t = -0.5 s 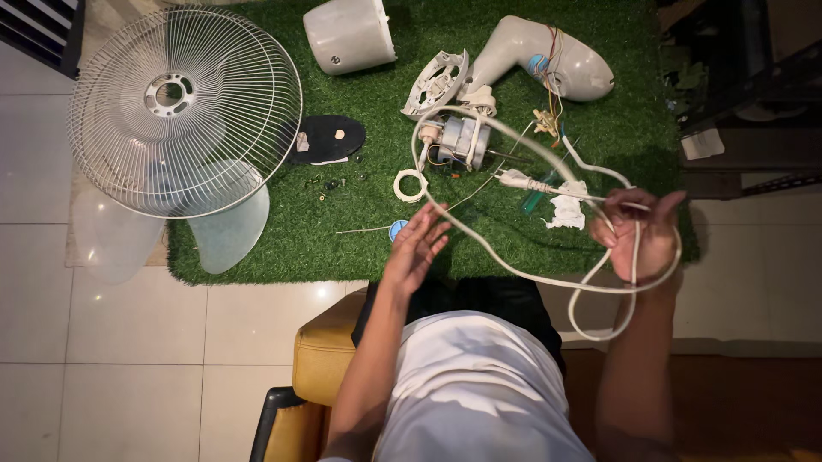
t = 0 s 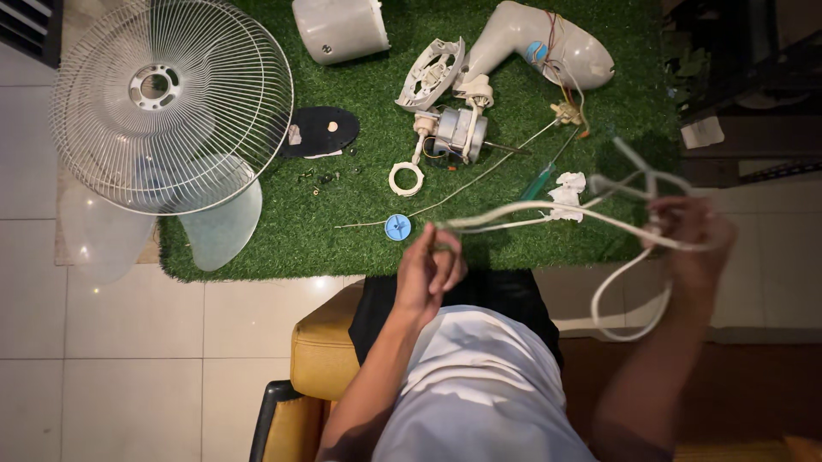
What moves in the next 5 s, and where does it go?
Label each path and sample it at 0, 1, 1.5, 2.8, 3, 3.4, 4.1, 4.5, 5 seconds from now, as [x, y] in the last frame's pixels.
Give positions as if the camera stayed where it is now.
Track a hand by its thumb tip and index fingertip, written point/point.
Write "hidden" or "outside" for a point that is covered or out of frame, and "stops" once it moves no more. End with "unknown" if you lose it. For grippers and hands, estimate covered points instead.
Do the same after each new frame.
white power cord with plug: [623, 231] [739, 178] [728, 171] [597, 173] stops
blue round cap: [398, 227] [398, 227] [398, 227] [398, 227] [398, 227] [401, 230] [282, 199] [287, 201] [289, 202]
white plastic ring nut: [406, 178] [406, 178] [406, 178] [406, 178] [406, 178] [404, 183] [362, 171] [337, 188] [314, 183]
left hand: [426, 226]/[455, 248] [483, 227]/[490, 224] [616, 241]/[617, 212] [436, 131]/[430, 116] [405, 209]/[386, 188] [412, 240]/[392, 213] [300, 206]/[270, 193] stops
right hand: [700, 196]/[660, 215] [791, 173]/[790, 168] [745, 170]/[739, 163] [591, 198]/[589, 191] [531, 167]/[533, 164] [410, 208]/[407, 192] [375, 190]/[372, 180] [356, 203]/[347, 192] [345, 191]/[318, 187]

